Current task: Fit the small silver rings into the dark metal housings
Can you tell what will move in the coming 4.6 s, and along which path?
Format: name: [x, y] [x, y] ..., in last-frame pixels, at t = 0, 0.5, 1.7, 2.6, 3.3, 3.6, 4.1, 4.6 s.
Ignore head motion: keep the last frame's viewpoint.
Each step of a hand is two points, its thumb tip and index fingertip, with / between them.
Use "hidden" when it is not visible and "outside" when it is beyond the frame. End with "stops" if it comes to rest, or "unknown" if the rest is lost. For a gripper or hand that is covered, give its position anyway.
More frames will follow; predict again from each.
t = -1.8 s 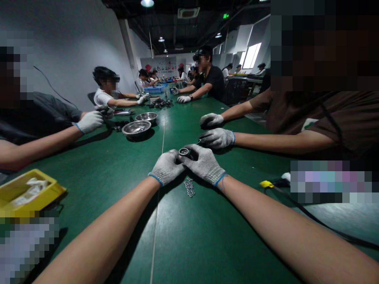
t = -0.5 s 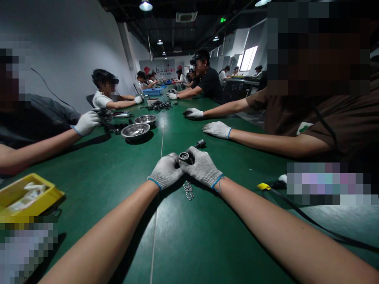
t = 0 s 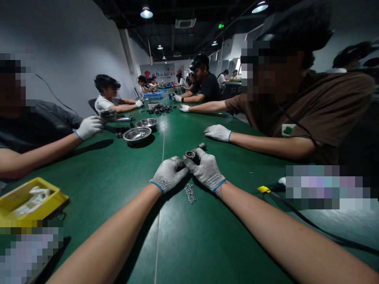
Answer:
dark metal housing with shaft: [191, 156] [188, 159] [115, 158] stops
left hand: [187, 168]/[186, 172] [187, 169]/[185, 170] [117, 160]/[114, 163] [119, 160]/[112, 160] [184, 153]/[183, 147] [197, 152]/[194, 151] [200, 149]/[197, 149] [199, 148]/[199, 147]
right hand: [182, 158]/[187, 158] [180, 162]/[184, 160] [209, 147]/[210, 143] [216, 145]/[213, 144] [219, 143]/[211, 143] [218, 142]/[209, 143] [211, 139]/[202, 139] [209, 142]/[205, 141]

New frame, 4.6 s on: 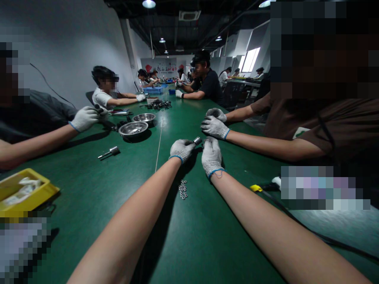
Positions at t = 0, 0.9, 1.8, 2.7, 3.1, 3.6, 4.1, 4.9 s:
dark metal housing with shaft: [197, 142] [187, 154] [185, 158] [182, 162] [181, 163] [180, 162] [182, 160] [184, 156]
left hand: [196, 145]/[195, 144] [176, 173]/[180, 173] [182, 180]/[184, 181] [176, 160]/[179, 160] [179, 161]/[181, 160] [180, 166]/[184, 161] [181, 170]/[187, 159] [173, 167]/[176, 168]
right hand: [206, 139]/[202, 138] [187, 160]/[182, 153] [187, 165]/[183, 162] [184, 169]/[185, 167] [180, 170]/[182, 168] [179, 168]/[180, 168] [183, 167]/[182, 164] [179, 164]/[180, 158]

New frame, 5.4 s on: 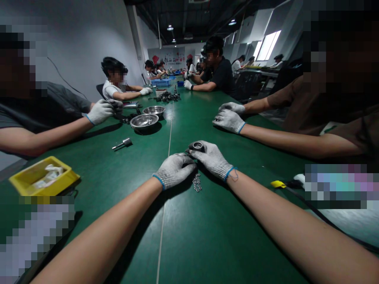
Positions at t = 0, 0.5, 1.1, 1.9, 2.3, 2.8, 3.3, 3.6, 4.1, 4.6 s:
left hand: [194, 166]/[196, 171] [191, 165]/[193, 172] [200, 173]/[199, 176] [198, 162]/[198, 165] [189, 151]/[187, 150] [191, 150]/[191, 147] [191, 151]/[192, 149] [189, 151]/[191, 151] [191, 156]/[194, 145] [188, 169]/[188, 171]
right hand: [188, 153]/[188, 149] [190, 152]/[189, 151] [189, 151]/[191, 151] [190, 148]/[195, 150] [191, 150]/[191, 144] [190, 158]/[186, 149] [188, 160]/[181, 153] [187, 160]/[181, 154] [190, 156]/[187, 151] [185, 154]/[195, 149]

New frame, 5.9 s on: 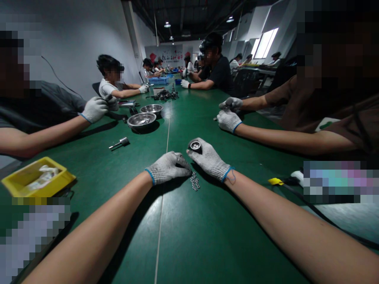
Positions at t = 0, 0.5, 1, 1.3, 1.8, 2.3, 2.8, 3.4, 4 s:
left hand: [191, 174]/[192, 175] [189, 150]/[188, 149] [192, 153]/[193, 153] [192, 153]/[193, 154] [192, 154]/[193, 155] [190, 157]/[194, 152] [191, 158]/[195, 154] stops
right hand: [187, 151]/[189, 149] [193, 159]/[191, 154] [191, 161]/[188, 159] stops

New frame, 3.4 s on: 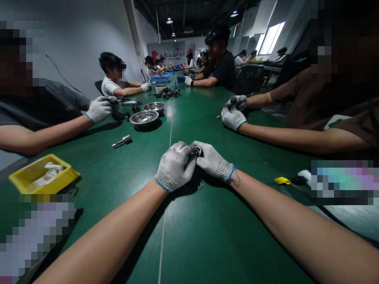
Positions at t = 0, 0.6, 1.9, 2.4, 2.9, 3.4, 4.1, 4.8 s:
left hand: [193, 156]/[196, 151] [194, 157]/[198, 153] [192, 158]/[197, 152] [191, 158]/[194, 155] [191, 158]/[193, 155] [190, 153]/[190, 152] [185, 146]/[186, 150] [187, 148]/[189, 148]
right hand: [194, 158]/[193, 157] [193, 159]/[192, 157] [194, 159]/[192, 157] [193, 159]/[192, 157] [193, 159]/[192, 157] [192, 159]/[192, 157] [188, 151]/[187, 151] [188, 148]/[189, 149]

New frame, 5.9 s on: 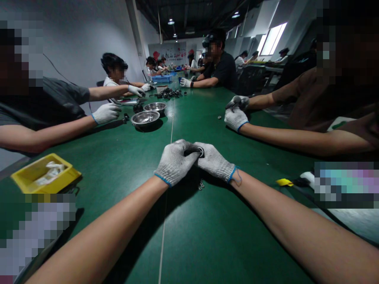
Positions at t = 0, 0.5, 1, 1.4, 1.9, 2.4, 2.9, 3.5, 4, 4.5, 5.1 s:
dark metal housing with shaft: [201, 152] [201, 152] [199, 147] [180, 145] [185, 147] [186, 148] [183, 146] [184, 146] [184, 147] [188, 142] [189, 144]
left hand: [197, 153]/[200, 151] [197, 154]/[201, 154] [194, 154]/[190, 145] [188, 145]/[185, 143] [192, 150]/[190, 147] [191, 150]/[189, 147] [189, 148]/[186, 146] [189, 148]/[190, 146] [191, 149]/[190, 146] [189, 149]/[188, 146] [189, 152]/[190, 150]
right hand: [190, 159]/[190, 159] [192, 158]/[191, 158] [197, 157]/[188, 138] [191, 160]/[186, 137] [194, 159]/[187, 153] [187, 160]/[187, 158] stops

